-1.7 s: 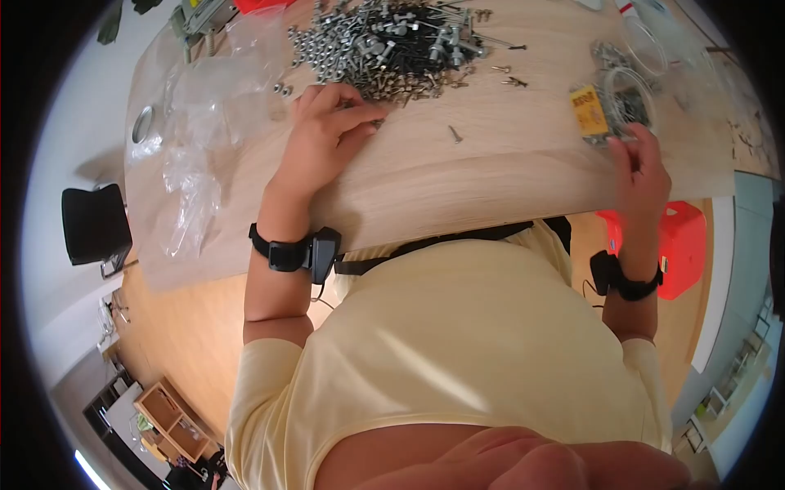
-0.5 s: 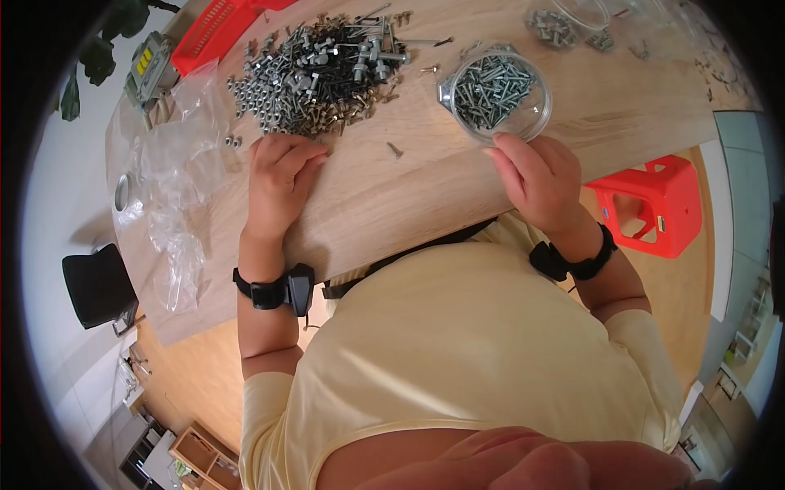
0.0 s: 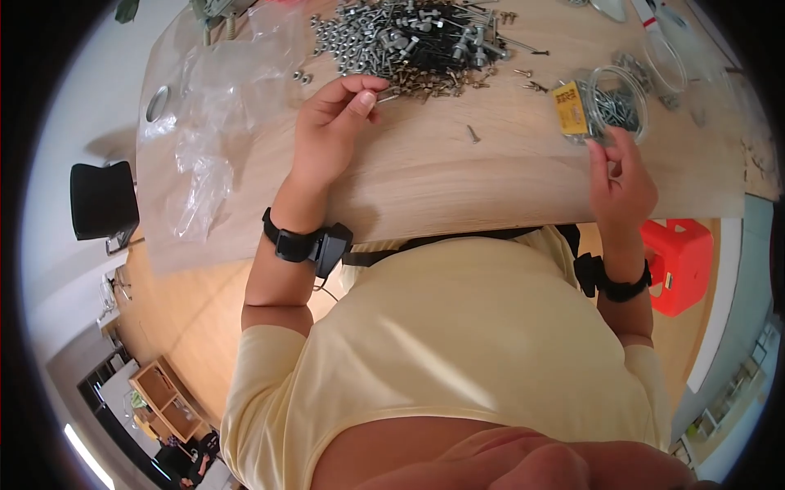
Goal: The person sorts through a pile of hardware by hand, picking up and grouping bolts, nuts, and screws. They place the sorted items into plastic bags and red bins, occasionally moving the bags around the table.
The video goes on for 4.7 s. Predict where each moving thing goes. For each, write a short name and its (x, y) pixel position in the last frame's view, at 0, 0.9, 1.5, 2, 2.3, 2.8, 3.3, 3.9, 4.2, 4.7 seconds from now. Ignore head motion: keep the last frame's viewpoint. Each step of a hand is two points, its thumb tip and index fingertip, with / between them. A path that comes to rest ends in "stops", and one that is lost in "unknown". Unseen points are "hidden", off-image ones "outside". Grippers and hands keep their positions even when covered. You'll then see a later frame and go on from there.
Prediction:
clear screw jar with yellow label: (600, 107) (649, 120) (659, 122) stops
bunch of large silver hex bolts: hidden hidden hidden (469, 42) (493, 19) (498, 41) (507, 67) (573, 28) (597, 34) (591, 35)
left hand: (371, 96)/(381, 83) (318, 79)/(330, 87) (393, 92)/(379, 78) (413, 65)/(411, 57) (410, 58)/(404, 38) (415, 58)/(408, 48) (417, 41)/(411, 28) (488, 28)/(497, 15) (502, 21)/(508, 14) (491, 39)/(475, 25)
right hand: (591, 143)/(605, 130) (654, 146)/(670, 137) (519, 83)/(518, 56) (490, 52)/(484, 30) (495, 28)/outside (508, 14)/(496, 36) (500, 23)/(479, 44) (589, 3)/(573, 1) (605, 12)/(592, 20) (597, 11)/(585, 23)

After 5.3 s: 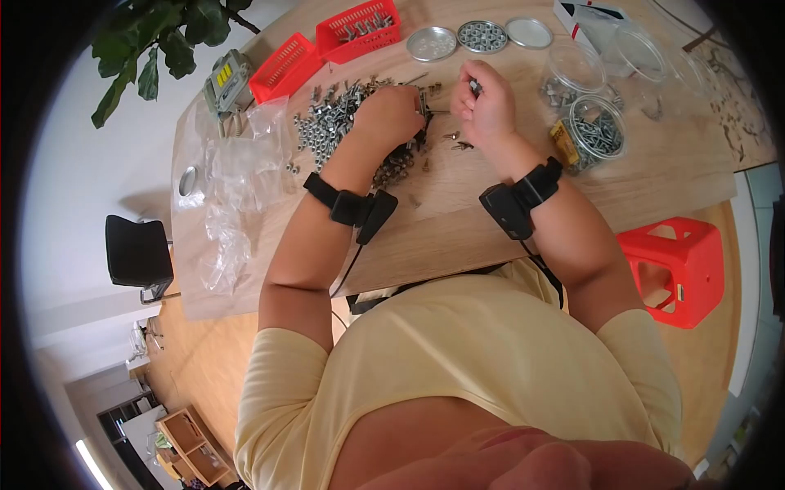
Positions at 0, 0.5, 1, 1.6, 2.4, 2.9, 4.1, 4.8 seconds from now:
bunch of large silver hex bolts: (475, 87) (471, 88) (439, 108) (418, 131) (396, 177) (395, 171) (444, 114) (484, 95)
small clear plastic bag: (267, 126) (267, 126) (267, 126) (267, 126) (267, 126) (267, 126) (275, 132) (284, 101)
left hand: (418, 119)/(410, 109) (426, 113)/(412, 106) (415, 89)/(415, 84) (405, 118)/(410, 95) (368, 181)/(382, 160) (384, 189)/(390, 146) (272, 109)/(258, 106) (252, 97)/(251, 100)
right hand: (472, 63)/(467, 80) (466, 64)/(468, 83) (442, 71)/(437, 81) (408, 125)/(401, 134) (398, 183)/(389, 186) (395, 123)/(382, 169) (454, 79)/(415, 85) (500, 66)/(474, 72)

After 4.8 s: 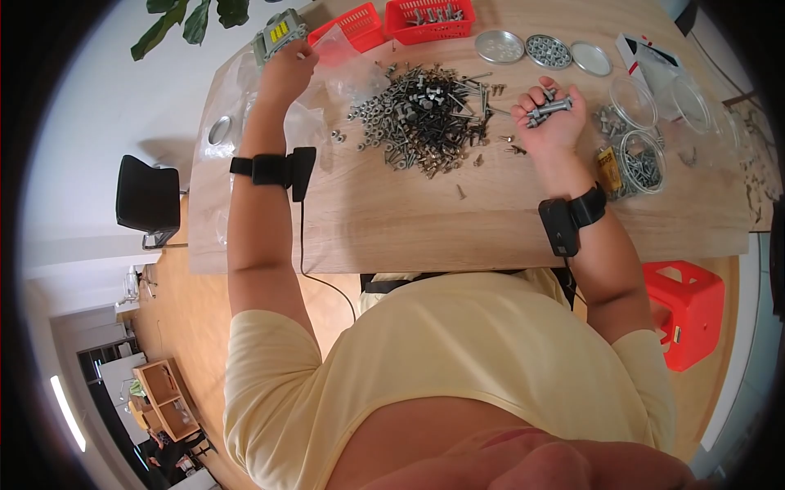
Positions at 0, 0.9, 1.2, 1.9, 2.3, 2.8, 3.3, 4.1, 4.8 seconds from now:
bunch of large silver hex bolts: (547, 108) (444, 91) (421, 86) (473, 61) (482, 71) (439, 89) (473, 104) (451, 117) (511, 107)
small clear plastic bag: (347, 66) (415, 74) (412, 80) hidden hidden (435, 128) (444, 123) (453, 99) (498, 79)
left hand: (315, 55)/(312, 58) (412, 82)/(418, 49) (405, 80)/(407, 51) (428, 93)/(423, 59) (425, 96)/(421, 58) (415, 100)/(424, 67) (411, 109)/(427, 74) (397, 100)/(413, 54) (358, 63)/(344, 48)
right hand: (568, 85)/(543, 84) (434, 37)/(412, 66) (395, 49)/(405, 70) (429, 85)/(437, 66) (439, 86)/(434, 65) (427, 92)/(415, 77) (428, 116)/(414, 83) (436, 63)/(421, 18) (491, 60)/(476, 34)

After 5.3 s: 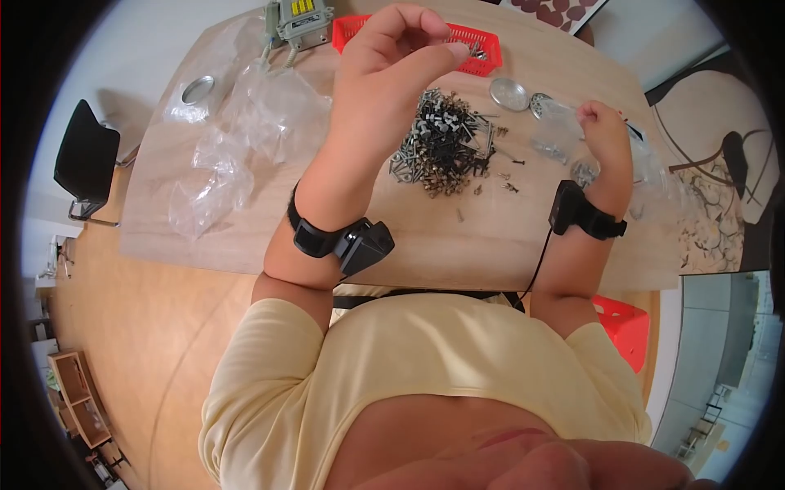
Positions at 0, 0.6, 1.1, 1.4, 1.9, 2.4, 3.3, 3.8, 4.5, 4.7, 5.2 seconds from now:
small clear plastic bag: (556, 130) (541, 151) (529, 140) (540, 137) (559, 143) stops
bunch of long thin screws: hidden hidden hidden hidden hidden hidden (492, 140) (495, 145) (430, 140) (437, 153) (424, 144)
left hand: (451, 48)/(435, 32) (426, 42)/(428, 25) (448, 47)/(439, 29) (418, 39)/(429, 23) (396, 31)/(408, 15) (388, 32)/(400, 13) (474, 135)/(481, 133) (479, 149)/(480, 146) (424, 129)/(437, 126) (435, 136)/(450, 133) (404, 127)/(435, 133)
right hand: (580, 116)/(579, 113) (513, 135)/(514, 118) (504, 109)/(520, 97) (530, 106)/(554, 115) (531, 108)/(548, 113) (503, 100)/(513, 91) (522, 130)/(524, 122) (513, 137)/(517, 136) (489, 136)/(500, 137) (483, 133)/(498, 136) (430, 141)/(434, 129)

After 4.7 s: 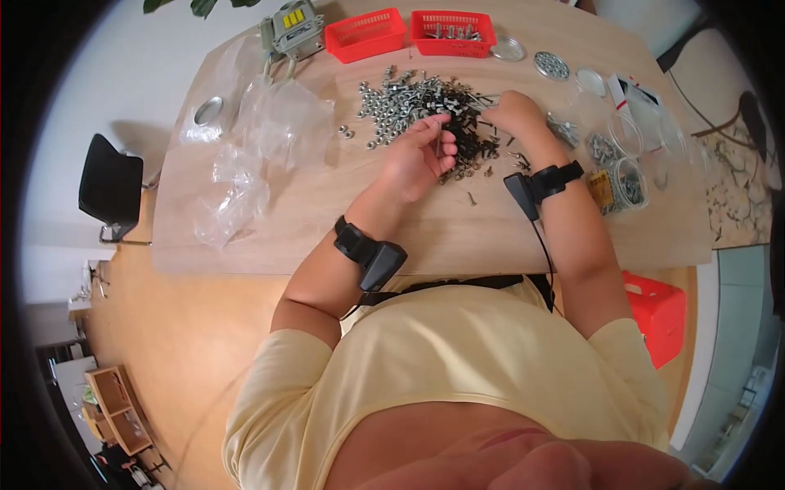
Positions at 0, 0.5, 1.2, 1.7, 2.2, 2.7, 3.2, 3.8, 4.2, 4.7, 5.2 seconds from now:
bunch of long thin screws: (438, 140) (422, 132) (426, 139) (382, 125) (373, 125) (357, 126) (373, 126) (403, 130) (373, 129) (385, 127) (398, 124)
small clear plastic bag: (294, 120) (294, 120) (294, 120) (294, 120) (294, 120) (294, 120) (294, 120) (294, 120) (294, 120) (287, 110) (385, 24)
left hand: (433, 123)/(448, 118) (401, 119)/(432, 120) (417, 119)/(443, 126) (356, 108)/(384, 106) (340, 112)/(365, 106) (321, 118)/(344, 110) (339, 113)/(364, 109) (381, 117)/(413, 105) (340, 119)/(354, 115) (334, 117)/(356, 95) (384, 106)/(393, 106)
right hand: (487, 114)/(503, 115) (427, 128)/(430, 116) (498, 93)/(498, 89) (490, 118)/(494, 112) (489, 114)/(496, 106) (512, 109)/(515, 99) (511, 117)/(512, 108) (407, 143)/(411, 129) (305, 93)/(300, 82) (281, 94)/(273, 82) (385, 29)/(384, 22)

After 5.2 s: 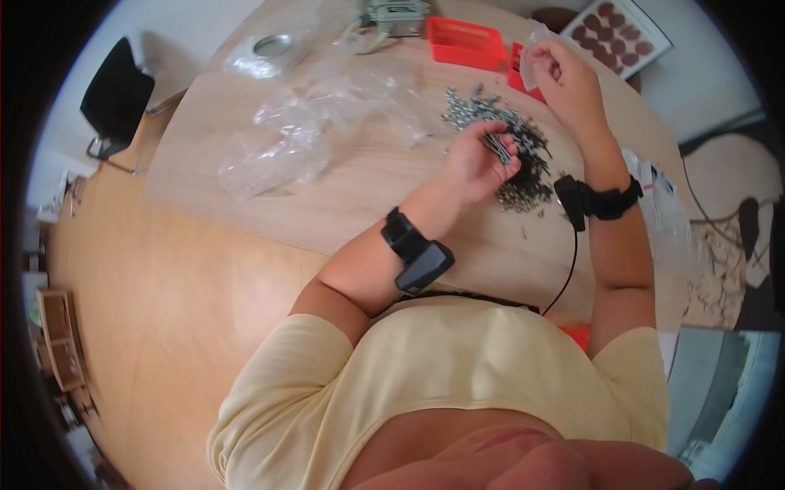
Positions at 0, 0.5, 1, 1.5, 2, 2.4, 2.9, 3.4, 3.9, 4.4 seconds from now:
bunch of long thin screws: (497, 147) (535, 177) (538, 170) (553, 171) (580, 181) (604, 203) (575, 180) (584, 179) (593, 179) (601, 179)
small clear plastic bag: (535, 59) (552, 164) (559, 165) (551, 160) (576, 170) (609, 178) (584, 155) (581, 149) (592, 151) (595, 159)
left hand: (490, 125)/(500, 128) (527, 146)/(555, 166) (528, 146)/(547, 157) (549, 175)/(550, 164) (582, 169)/(575, 147) (636, 148)/(637, 137) (402, 39)/(410, 32) (424, 138)/(418, 114) (366, 157)/(373, 164) (415, 160)/(416, 138)
right hand: (537, 65)/(536, 57) (562, 178)/(567, 168) (542, 177)/(549, 172) (548, 171)/(559, 166) (584, 166)/(588, 165) (626, 167)/(625, 159) (587, 161)/(596, 149) (572, 161)/(572, 158) (578, 161)/(590, 160) (568, 215)/(570, 193)

